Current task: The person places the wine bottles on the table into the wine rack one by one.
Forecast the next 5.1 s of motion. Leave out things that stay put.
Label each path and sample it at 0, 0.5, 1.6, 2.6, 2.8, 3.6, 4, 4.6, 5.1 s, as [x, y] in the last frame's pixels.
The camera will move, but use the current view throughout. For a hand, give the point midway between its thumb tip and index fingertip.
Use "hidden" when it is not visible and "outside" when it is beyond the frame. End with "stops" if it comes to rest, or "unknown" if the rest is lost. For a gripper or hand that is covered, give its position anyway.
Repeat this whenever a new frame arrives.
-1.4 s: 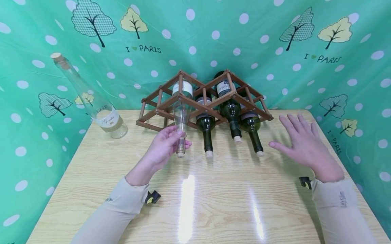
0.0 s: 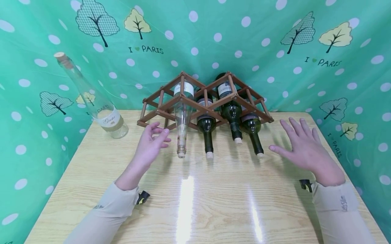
tall clear corked wine bottle with white and gold label: [98, 104] [98, 104] [98, 104] [97, 104] [97, 103] [95, 103] [92, 102] [87, 98] [85, 94]
left hand: [160, 126] [134, 116] [98, 112] [99, 110] [100, 110] [99, 111] [97, 109] [96, 104] [101, 101]

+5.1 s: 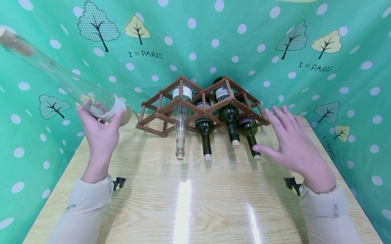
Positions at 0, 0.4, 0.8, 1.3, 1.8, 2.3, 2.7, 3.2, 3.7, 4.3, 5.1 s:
tall clear corked wine bottle with white and gold label: [87, 96] [90, 94] [92, 93] [98, 93] [107, 94] [119, 97] [132, 102] [148, 107] [165, 113] [172, 116] [176, 117]
left hand: [102, 103] [107, 102] [110, 101] [116, 101] [126, 102] [141, 106] [153, 111] [170, 116] [184, 122] [191, 124] [189, 122]
right hand: [260, 129] [257, 128] [255, 127] [248, 127] unknown

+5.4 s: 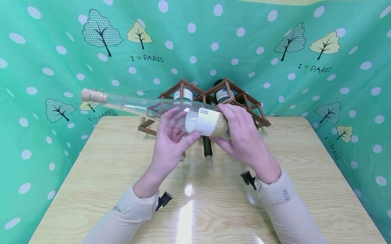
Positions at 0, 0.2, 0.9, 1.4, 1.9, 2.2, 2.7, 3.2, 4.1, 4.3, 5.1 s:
tall clear corked wine bottle with white and gold label: [179, 116] [183, 114] [192, 111] [199, 110] [205, 111] [207, 112] [209, 115] [205, 119] [198, 125] [196, 126] [190, 130]
left hand: [186, 121] [183, 119] [169, 122] [165, 123] [159, 125] [157, 126] [157, 126] [160, 125] [174, 127] [176, 127] [179, 130]
right hand: [213, 122] [217, 121] [225, 119] [231, 119] [237, 119] [239, 119] [241, 120] [239, 121] [233, 125] [232, 126] [226, 129]

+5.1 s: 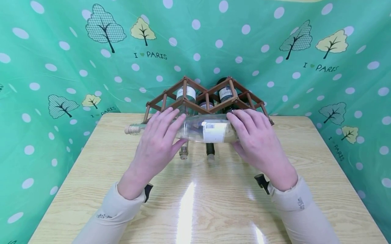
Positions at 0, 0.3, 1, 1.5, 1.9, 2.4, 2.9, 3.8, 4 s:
tall clear corked wine bottle with white and gold label: [194, 129] [194, 129] [191, 129] [188, 129] [183, 127] [173, 125] [164, 123] [148, 126] [146, 127]
left hand: [183, 128] [184, 129] [182, 130] [177, 129] [171, 129] [160, 129] [150, 128] [135, 132] [132, 134]
right hand: [230, 128] [230, 127] [228, 129] [227, 129] [231, 127] [237, 124] [244, 124] [261, 123] [265, 123]

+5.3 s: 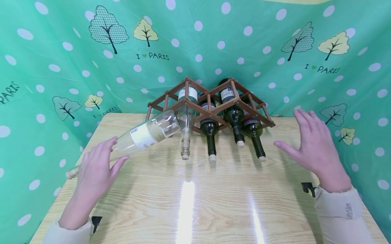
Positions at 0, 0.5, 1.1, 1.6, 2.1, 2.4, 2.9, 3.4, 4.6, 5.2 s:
tall clear corked wine bottle with white and gold label: [133, 141] [133, 145] [134, 148] [134, 149] [135, 148] [136, 149] [136, 149] [140, 151] [149, 157] [153, 154]
left hand: [119, 148] [117, 154] [119, 156] [119, 156] [121, 156] [122, 156] [122, 156] [127, 157] [137, 166] [142, 162]
right hand: [286, 127] [290, 129] [290, 129] [289, 129] [284, 131] [280, 135] unknown

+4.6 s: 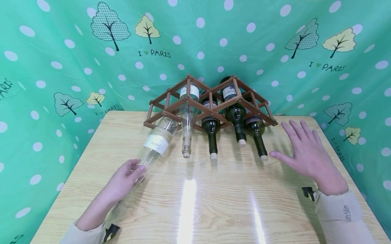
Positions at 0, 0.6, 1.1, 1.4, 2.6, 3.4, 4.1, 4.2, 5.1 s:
tall clear corked wine bottle with white and gold label: [150, 155] [154, 152] [157, 147] [159, 144] [164, 135] [167, 128] [168, 121] stops
left hand: [138, 164] [143, 160] [147, 154] [149, 151] [157, 142] [161, 139] [164, 134] stops

